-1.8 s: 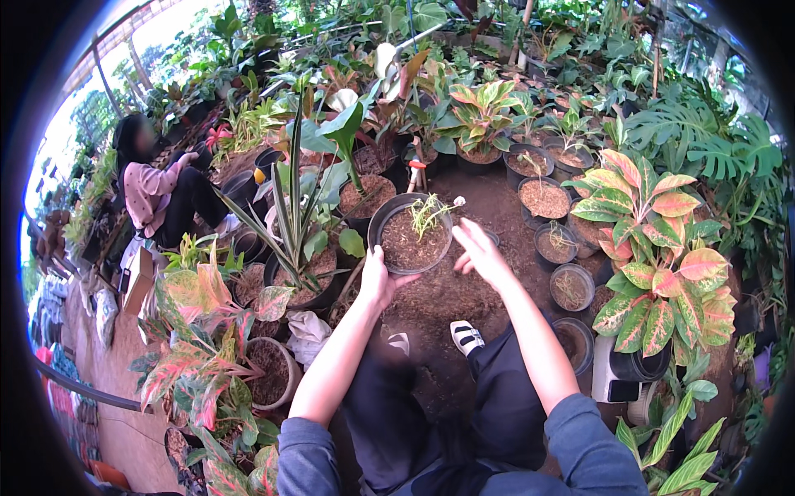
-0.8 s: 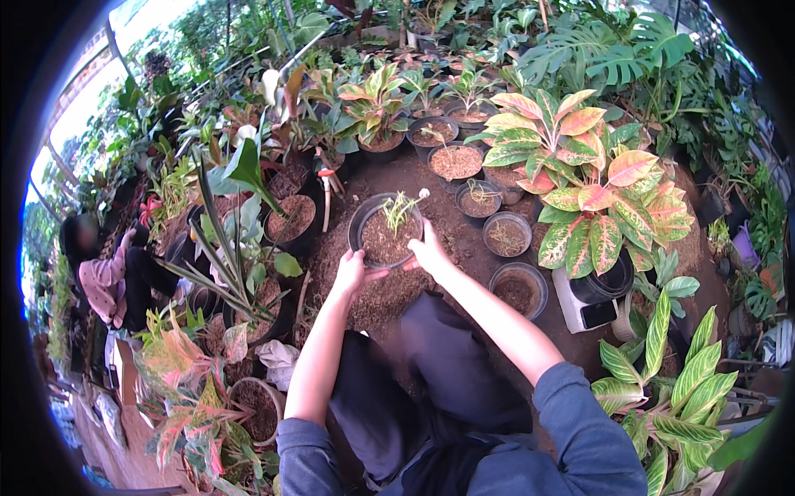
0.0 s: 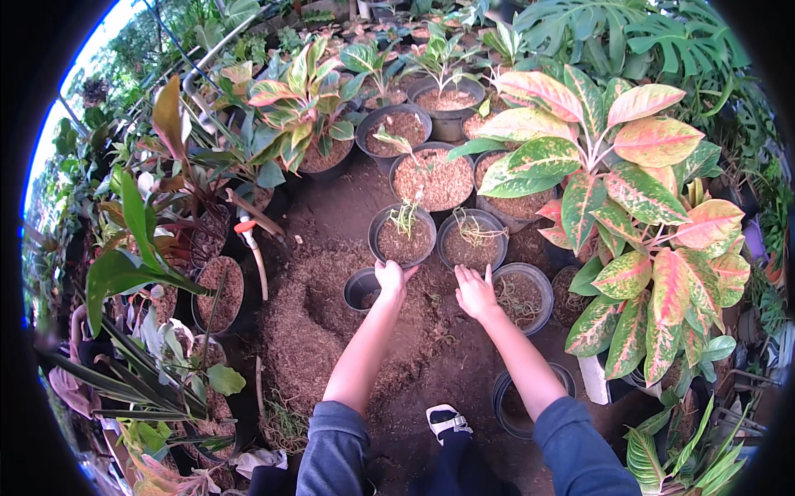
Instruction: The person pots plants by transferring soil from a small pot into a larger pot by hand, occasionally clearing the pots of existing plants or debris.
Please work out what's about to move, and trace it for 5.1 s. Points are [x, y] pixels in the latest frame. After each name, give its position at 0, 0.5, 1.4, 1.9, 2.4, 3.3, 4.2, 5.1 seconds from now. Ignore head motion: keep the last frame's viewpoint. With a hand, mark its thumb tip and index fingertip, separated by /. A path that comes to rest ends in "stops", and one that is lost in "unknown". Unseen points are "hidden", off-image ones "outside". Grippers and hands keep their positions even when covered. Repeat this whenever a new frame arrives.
large gray plastic pot: [532, 399] [532, 399] [532, 399] [533, 400] [525, 385] [543, 395] [250, 427] [253, 348]
left hand: [391, 260]/[387, 249] [405, 265]/[399, 256] [406, 351]/[398, 329] [539, 389]/[535, 360] [493, 405]/[484, 393] [499, 421]/[487, 386] [223, 453]/[224, 433] [241, 376]/[251, 377]
right hand: [460, 289]/[461, 267] [469, 276]/[470, 273] [523, 346]/[525, 348] [567, 401]/[576, 391] [551, 407]/[563, 404] [585, 434]/[600, 430] [354, 443]/[308, 428] [340, 439]/[318, 401]

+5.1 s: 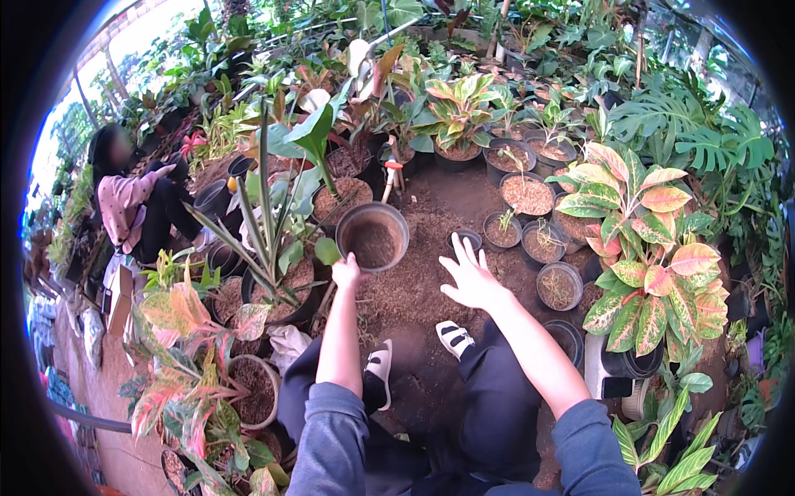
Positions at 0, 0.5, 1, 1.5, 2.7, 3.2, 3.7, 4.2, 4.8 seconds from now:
large gray plastic pot: [373, 237] [379, 260] [391, 260] stops
left hand: [351, 252]/[353, 259] [357, 276]/[342, 283] [456, 225]/[456, 198] [403, 214]/[376, 186] [455, 269]/[455, 230] [413, 248]/[396, 213] [406, 249]/[385, 225] [361, 266]/[350, 259] [372, 283]/[370, 279]
right hand: [446, 290]/[446, 259] [428, 289]/[424, 256] [471, 228]/[437, 235] [411, 264]/[397, 235] [451, 222]/[415, 216] [460, 219]/[419, 218] [462, 221]/[447, 222] [477, 254]/[482, 263] [470, 257]/[479, 234]

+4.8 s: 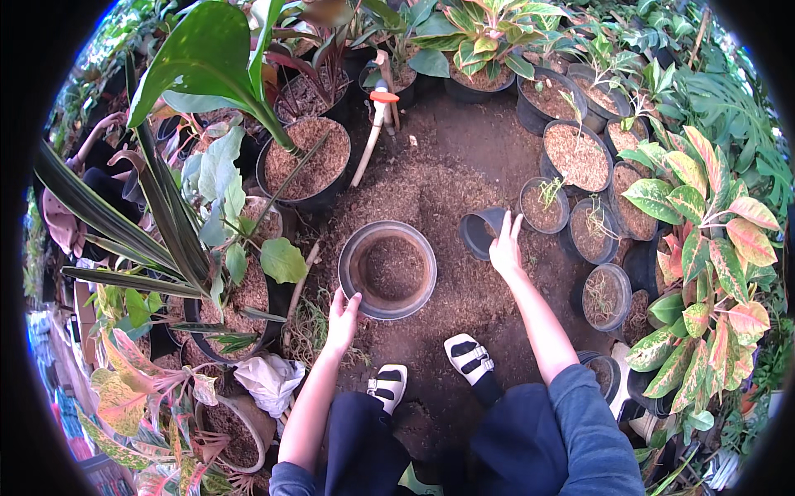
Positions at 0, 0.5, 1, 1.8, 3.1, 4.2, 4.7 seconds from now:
large gray plastic pot: [388, 269] [390, 268] [390, 269] [390, 270] [401, 253] [391, 260] [388, 270]
small black plastic pot: [483, 233] [491, 194] [467, 209] [470, 233] [461, 208] [396, 238] [399, 245]
left hand: [358, 295]/[355, 283] [360, 293]/[358, 285] [360, 294]/[360, 289] [357, 294]/[356, 284] [371, 273]/[386, 276] [365, 270]/[381, 273] [360, 282]/[375, 285]
right hand: [498, 241]/[514, 210] [487, 221]/[509, 182] [471, 233]/[480, 193] [473, 248]/[488, 214] [487, 216]/[499, 195] [423, 274]/[401, 240] [414, 289]/[419, 236]

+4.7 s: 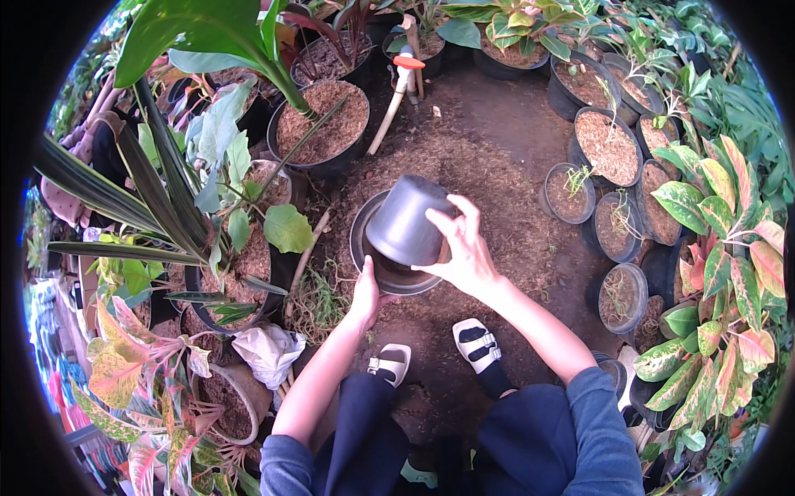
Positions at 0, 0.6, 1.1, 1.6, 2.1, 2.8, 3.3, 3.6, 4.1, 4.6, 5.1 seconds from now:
small black plastic pot: [411, 221] [520, 201] [521, 209] [520, 218] [506, 231] [514, 203] [495, 218] [496, 222] [502, 203] [490, 218] [489, 216]
left hand: [366, 256]/[383, 260] [365, 261]/[380, 262] [362, 262]/[367, 259] [359, 266]/[359, 260] [361, 264]/[364, 263] [362, 265]/[367, 264] unknown
right hand: [423, 269]/[434, 212] [523, 213]/[556, 198] [523, 222]/[555, 205] [510, 234]/[548, 206] [495, 248]/[532, 220] [499, 218]/[537, 192] [488, 235]/[523, 209] [498, 231]/[527, 212] [497, 213]/[535, 193] [482, 234]/[512, 205] [499, 222]/[520, 212]

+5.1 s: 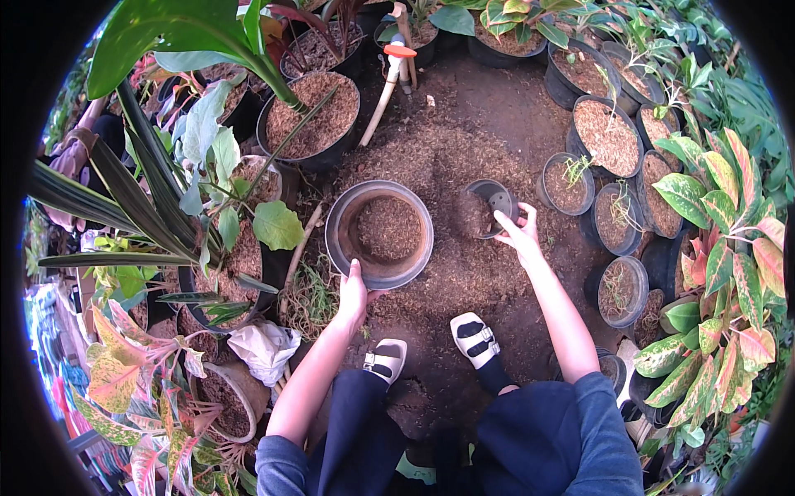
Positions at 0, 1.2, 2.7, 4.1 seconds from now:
large gray plastic pot: [379, 234] [405, 212] [402, 250] [415, 253]
left hand: [356, 259]/[358, 258] [352, 257]/[385, 237] [343, 285]/[359, 258] [352, 292]/[375, 269]
right hand: [497, 215]/[519, 204] [555, 182]/[630, 116] [415, 337]/[580, 201] [484, 317]/[670, 199]

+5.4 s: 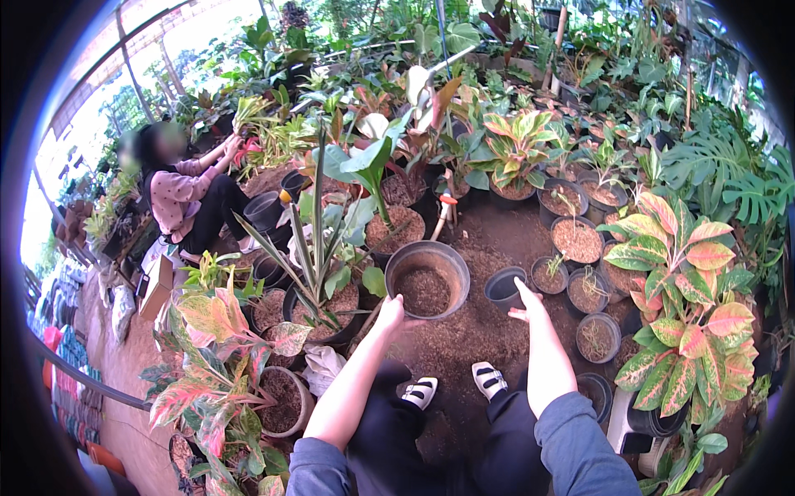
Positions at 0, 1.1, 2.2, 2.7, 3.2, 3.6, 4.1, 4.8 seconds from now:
large gray plastic pot: [427, 280] [441, 268] [488, 281] [481, 274] [439, 281] [460, 285] [466, 286] [489, 291]
small black plastic pot: [508, 289] [536, 313] stops
left hand: [398, 295]/[404, 291] [412, 282]/[416, 278] [456, 288]/[458, 283] [446, 281]/[448, 274] [404, 292]/[410, 284] [422, 295]/[428, 288] [431, 292]/[437, 286] [451, 297]/[455, 288]
right hand: [515, 278]/[536, 296] [515, 254]/[518, 259] [497, 274]/[494, 274] [550, 259]/[548, 256] [529, 255]/[530, 249] [455, 305]/[455, 282] [469, 284]/[466, 282] [473, 270]/[471, 271]

